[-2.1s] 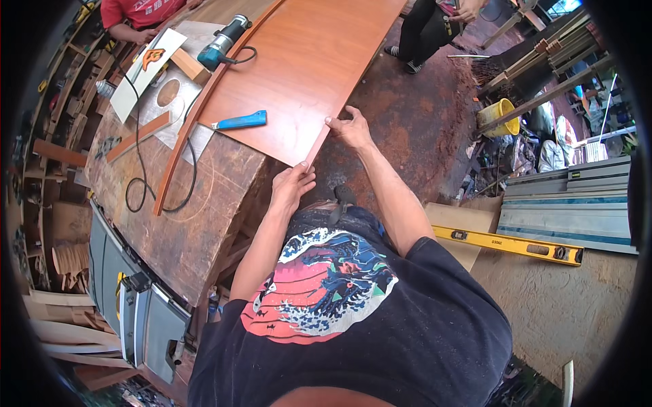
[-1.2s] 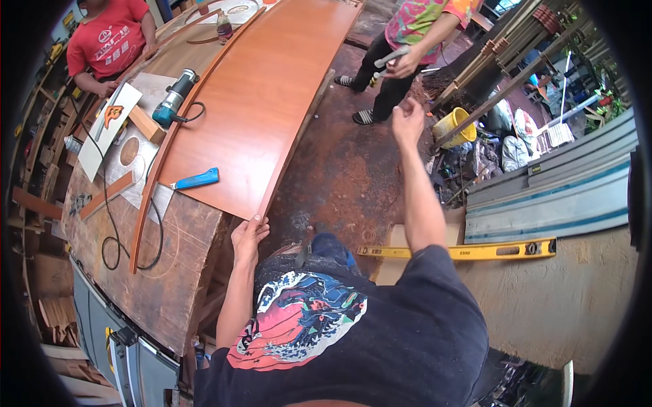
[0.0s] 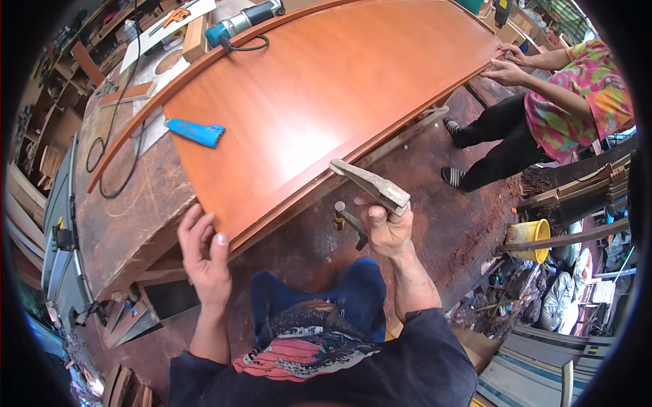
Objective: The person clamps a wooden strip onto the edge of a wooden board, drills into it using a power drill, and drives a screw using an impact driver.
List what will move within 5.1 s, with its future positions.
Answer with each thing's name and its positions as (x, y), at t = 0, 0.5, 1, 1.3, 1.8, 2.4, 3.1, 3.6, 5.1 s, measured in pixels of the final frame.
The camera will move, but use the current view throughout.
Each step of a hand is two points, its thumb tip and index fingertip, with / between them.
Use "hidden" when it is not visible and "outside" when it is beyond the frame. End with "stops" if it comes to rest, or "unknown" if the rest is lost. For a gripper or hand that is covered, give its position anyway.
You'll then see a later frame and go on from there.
metal F-clamp with yellow and black handle: (371, 206) (347, 215) (357, 211) (358, 207) (358, 185) (361, 186) (361, 178) (364, 174) (337, 214)
long reddish wooden edge strip: (362, 151) (362, 151) (362, 151) (334, 160) (342, 152) (338, 146) (339, 143) (342, 142) (315, 173)
left hand: (221, 233)/(211, 212) (217, 228)/(198, 212) (292, 184)/(283, 163) (327, 161)/(324, 135) (332, 155)/(329, 139) (328, 158)/(320, 149) (323, 165)/(319, 139) (323, 167)/(323, 142) (235, 242)/(211, 218)
right hand: (369, 211)/(355, 189) (362, 169)/(341, 170) (366, 172)/(348, 181) (366, 173)/(346, 177) (355, 183)/(355, 161) (343, 195)/(346, 178) (350, 192)/(356, 166) (356, 184)/(359, 161) (362, 180)/(365, 157)

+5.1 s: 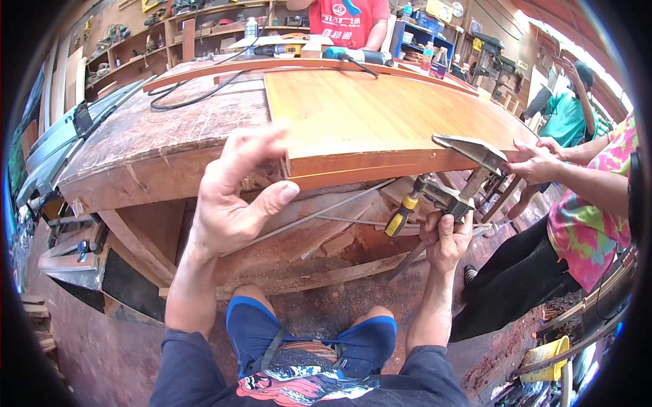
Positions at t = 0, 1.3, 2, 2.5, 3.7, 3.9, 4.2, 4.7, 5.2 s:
metal F-clamp with yellow and black handle: (453, 193) (449, 188) (448, 188) (434, 188) (408, 189) (409, 186) (393, 189) (412, 190) (398, 189)
long reddish wooden edge strip: (423, 161) (407, 163) (409, 162) (412, 160) (425, 160) stops
left hand: (297, 187)/(288, 136) (280, 182)/(309, 155) (288, 190)/(306, 159) (287, 184)/(304, 151) (271, 194)/(262, 145) (305, 223)/(308, 195) (342, 223)/(361, 220) (359, 232)/(352, 212) (354, 231)/(353, 220)
right hand: (448, 215)/(451, 197) (443, 213)/(444, 191) (445, 210)/(446, 188) (431, 214)/(429, 189) (409, 218)/(400, 190) (407, 215)/(398, 190) (398, 216)/(388, 189) (413, 214)/(402, 191) (401, 217)/(380, 213)

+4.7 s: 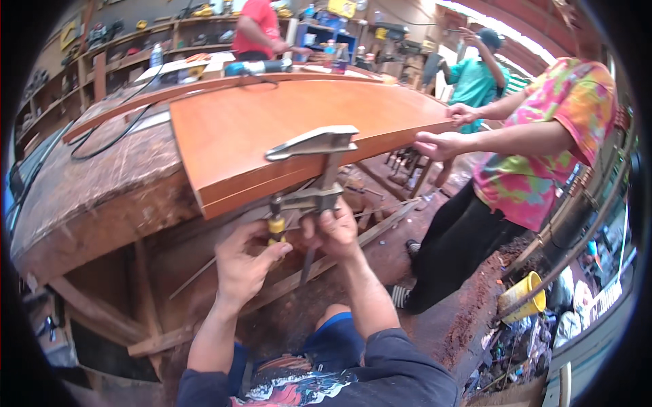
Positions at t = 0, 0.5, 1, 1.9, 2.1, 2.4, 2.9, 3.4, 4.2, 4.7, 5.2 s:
metal F-clamp with yellow and black handle: (318, 189) (304, 191) (293, 222) stops
long reddish wooden edge strip: (326, 159) (326, 159) (326, 159) (328, 154) (329, 155) (330, 156) (329, 154) (338, 154) (357, 157) (325, 158) (316, 158)
left hand: (279, 242)/(267, 225) (274, 242)/(271, 232) (186, 212)/(175, 181) (207, 205)/(197, 186) (207, 206)/(197, 185) (190, 205)/(188, 163) (203, 211)/(207, 177) (194, 204)/(206, 178) (216, 210)/(212, 172) (212, 215)/(214, 176) (207, 203)/(206, 171)
right hand: (324, 212)/(310, 193) (315, 217)/(295, 218) (305, 219)/(315, 200) (254, 183)/(225, 167) (255, 184)/(224, 168) (257, 184)/(222, 167) (259, 187)/(223, 169) (246, 204)/(222, 163) (244, 194)/(227, 160) (247, 194)/(232, 166) (252, 191)/(225, 161)

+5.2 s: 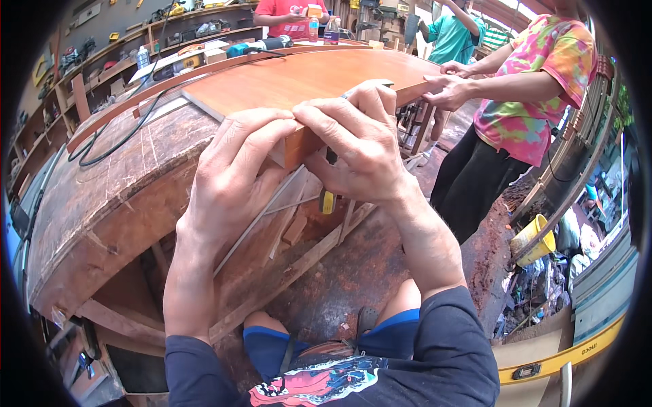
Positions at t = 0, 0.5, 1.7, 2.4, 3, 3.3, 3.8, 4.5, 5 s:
long reddish wooden edge strip: (372, 106) (373, 103) (378, 103) (375, 107) (358, 114) (370, 113) stops
left hand: (279, 154)/(291, 118) (273, 152)/(296, 122) (279, 157)/(296, 126) (283, 157)/(295, 122) (284, 153)/(292, 116) (285, 149)/(296, 111) (268, 144)/(262, 105) (284, 149)/(281, 115) (285, 150)/(281, 115)
right hand: (319, 140)/(302, 110) (317, 144)/(303, 112) (322, 143)/(304, 107) (322, 141)/(305, 114) (328, 168)/(332, 132) (347, 247)/(350, 226) (350, 263)/(349, 246) (351, 249)/(352, 236) (353, 243)/(354, 231)

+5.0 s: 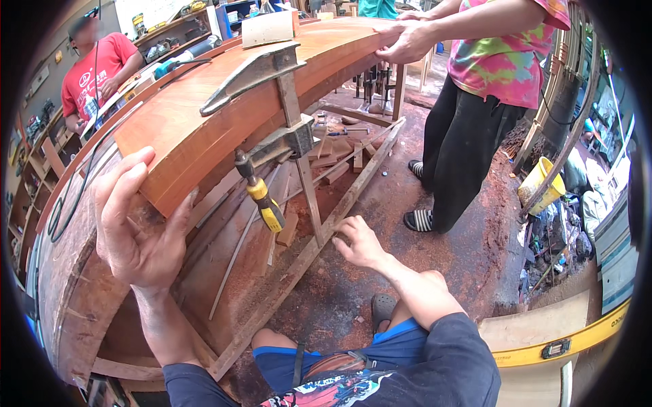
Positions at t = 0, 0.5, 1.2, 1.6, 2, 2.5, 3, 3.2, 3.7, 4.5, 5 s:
left hand: (185, 184)/(140, 158) (188, 184)/(150, 156) (192, 190)/(153, 158) (200, 185)/(157, 157) (196, 186)/(156, 159) (201, 182)/(166, 158) (199, 186)/(161, 165) (198, 185)/(160, 165) (204, 181)/(165, 164) (196, 206)/(155, 163) (151, 180)/(144, 146)
right hand: (339, 239)/(337, 225) (337, 70)/(314, 69) (330, 72)/(348, 69) (330, 66)/(330, 42) (337, 63)/(332, 48) (344, 61)/(339, 44) (342, 62)/(339, 43) (344, 61)/(340, 44) (345, 61)/(341, 44) (343, 60)/(339, 42) (331, 66)/(330, 49)

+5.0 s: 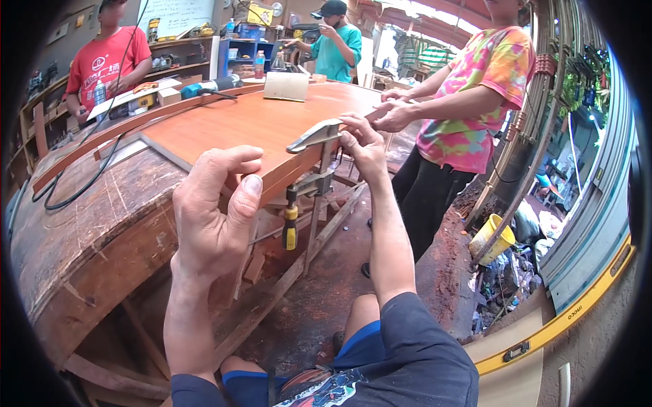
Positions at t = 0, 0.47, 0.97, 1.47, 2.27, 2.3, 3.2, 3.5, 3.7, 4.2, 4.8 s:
left hand: (254, 179)/(255, 154) (274, 207)/(266, 176) (255, 214)/(260, 168) (260, 205)/(256, 148) (247, 190)/(263, 165) (248, 192)/(264, 166) (245, 195)/(264, 165) (248, 193)/(265, 165) (249, 191)/(266, 164) (253, 194)/(264, 163) (260, 184)/(259, 166)

